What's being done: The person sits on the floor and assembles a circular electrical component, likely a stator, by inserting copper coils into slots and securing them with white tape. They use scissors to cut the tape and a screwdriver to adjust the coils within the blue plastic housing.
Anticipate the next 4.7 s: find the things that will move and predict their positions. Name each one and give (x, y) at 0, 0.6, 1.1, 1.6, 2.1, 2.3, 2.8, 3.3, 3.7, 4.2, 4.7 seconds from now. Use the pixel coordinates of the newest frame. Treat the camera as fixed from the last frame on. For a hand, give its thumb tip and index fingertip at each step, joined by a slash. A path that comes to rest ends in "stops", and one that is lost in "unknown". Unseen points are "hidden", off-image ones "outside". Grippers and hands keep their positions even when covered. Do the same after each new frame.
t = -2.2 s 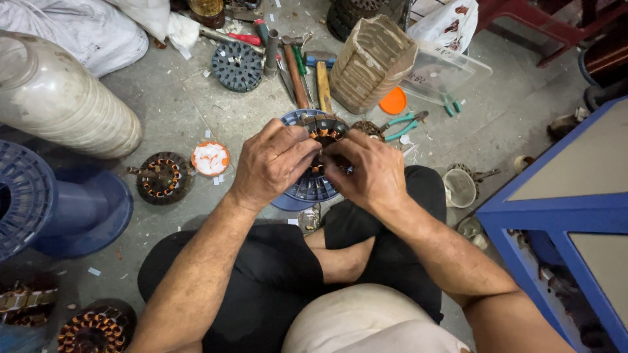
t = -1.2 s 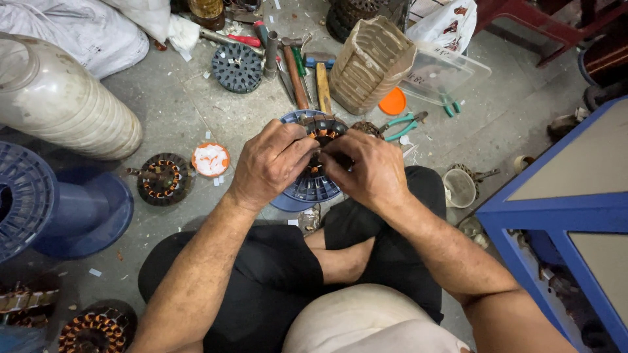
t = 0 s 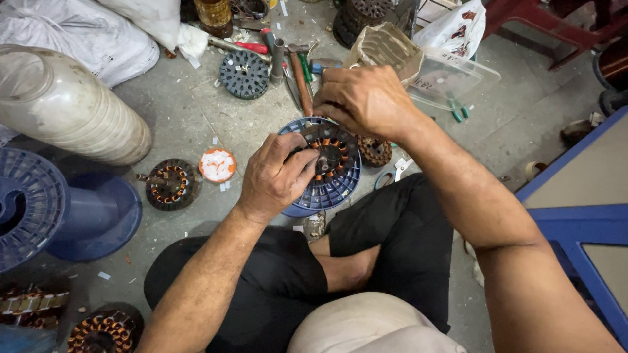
left hand: (313, 163)/(313, 154) (311, 162)/(315, 151) (313, 156)/(308, 146) (304, 134)/(302, 93) (303, 133)/(309, 116) (304, 134)/(310, 120) (289, 141)/(280, 131) (358, 215)/(360, 206) (369, 235)/(367, 225) (332, 197)/(332, 193) (324, 161)/(335, 148)
right hand: (317, 113)/(324, 104) (319, 99)/(319, 93) (334, 161)/(334, 147) (335, 157)/(332, 146) (340, 168)/(333, 152) (350, 177)/(341, 161) (381, 205)/(382, 198) (388, 249)/(385, 242) (397, 224)/(374, 212) (384, 206)/(380, 198) (384, 201)/(387, 189)

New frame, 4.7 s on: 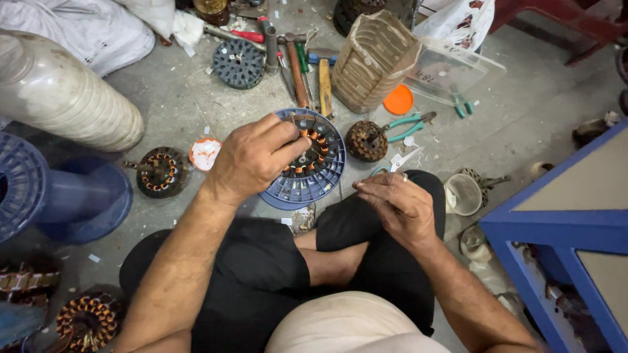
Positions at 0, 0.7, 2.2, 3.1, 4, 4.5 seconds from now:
right hand: (361, 196)/(361, 184) (309, 162)/(320, 139) (314, 149)/(317, 139) (314, 151)/(318, 141) (314, 156)/(318, 148) (319, 152)/(323, 142)

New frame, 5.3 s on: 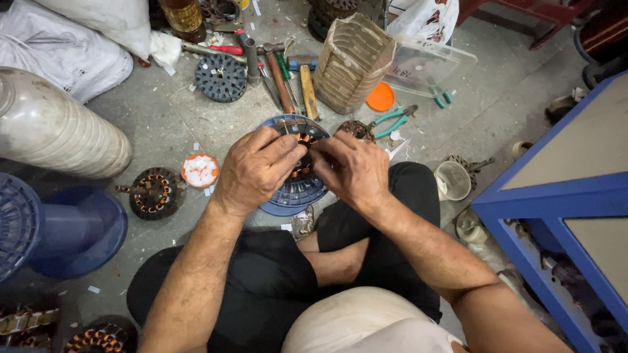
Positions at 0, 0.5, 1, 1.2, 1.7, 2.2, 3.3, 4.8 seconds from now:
right hand: (315, 158)/(317, 149) (312, 163)/(314, 156) (314, 167)/(317, 157) (313, 167)/(316, 159) (317, 163)/(320, 154) (316, 164)/(321, 159) (314, 161)/(317, 152) (311, 111)/(313, 102)

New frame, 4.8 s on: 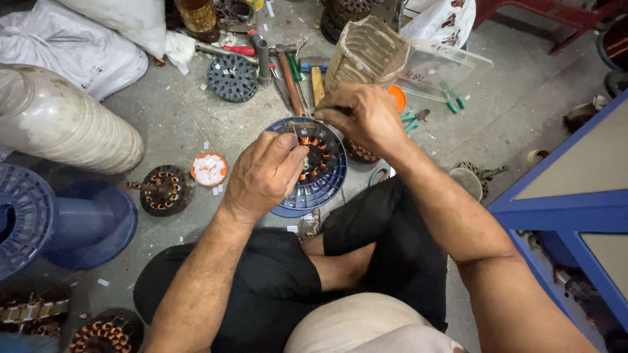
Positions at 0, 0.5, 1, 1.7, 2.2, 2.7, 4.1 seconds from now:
left hand: (302, 157)/(303, 146) (296, 159)/(299, 147) (267, 135)/(265, 136) (293, 207)/(281, 239) (293, 177)/(271, 117) (299, 184)/(281, 122) (291, 176)/(273, 117)
right hand: (319, 115)/(321, 107) (309, 114)/(310, 109) (348, 168)/(348, 154) (296, 124)/(287, 119) (328, 136)/(325, 132) (312, 171)/(313, 159) (399, 149)/(401, 143)

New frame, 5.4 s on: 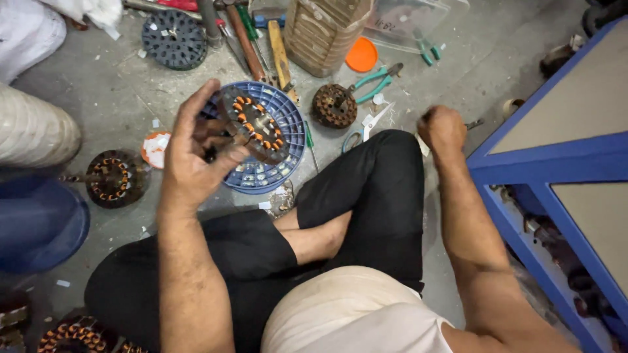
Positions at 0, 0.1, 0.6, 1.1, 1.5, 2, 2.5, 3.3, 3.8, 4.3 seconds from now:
blue-handled scissors: (364, 131) (364, 131) (364, 131) (364, 131) (364, 131) (364, 131) (364, 131) (364, 131) (369, 120) (372, 115)
small white insulation paper piece: (179, 175) (179, 175) (179, 175) hidden hidden hidden (310, 184) (333, 169) (342, 205) (220, 134)
left hand: (246, 154)/(208, 85) (233, 146)/(202, 90) outside outside outside (66, 141)/(68, 137) (285, 190)/(292, 184) (331, 174)/(325, 164) (324, 210)/(323, 198) (204, 138)/(196, 125)
right hand: (420, 122)/(426, 119) (403, 108)/(408, 106) (287, 200)/(275, 188) (170, 187)/(163, 179) (173, 189)/(175, 180) (201, 215)/(190, 204) (310, 173)/(298, 172) (342, 171)/(341, 160) (346, 138)/(351, 135) (352, 129)/(357, 118)

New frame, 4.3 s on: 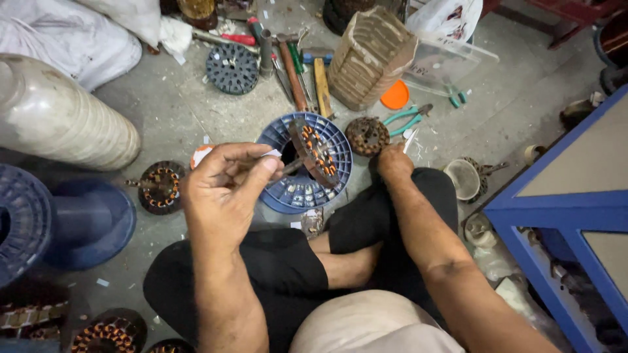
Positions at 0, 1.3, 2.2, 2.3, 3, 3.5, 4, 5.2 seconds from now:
blue-handled scissors: (405, 144) hidden (441, 272) (441, 267) (420, 299) (362, 256) (380, 241) (350, 238)
small white insulation paper piece: (273, 154) hidden hidden hidden (122, 236) (325, 199) (347, 191) (354, 188)
left hand: (271, 161)/(266, 149) (213, 283)/(208, 280) (223, 295)/(221, 291) (224, 293)/(222, 290) (121, 237)/(114, 233) (319, 204)/(317, 193) (339, 191)/(339, 185) (347, 192)/(346, 185)
right hand: (385, 157)/(391, 146) (445, 263)/(445, 246) (426, 261)/(441, 246) (428, 255)/(443, 242) (412, 296)/(427, 302) (376, 276)/(368, 266) (385, 276)/(381, 238) (339, 286)/(353, 230)

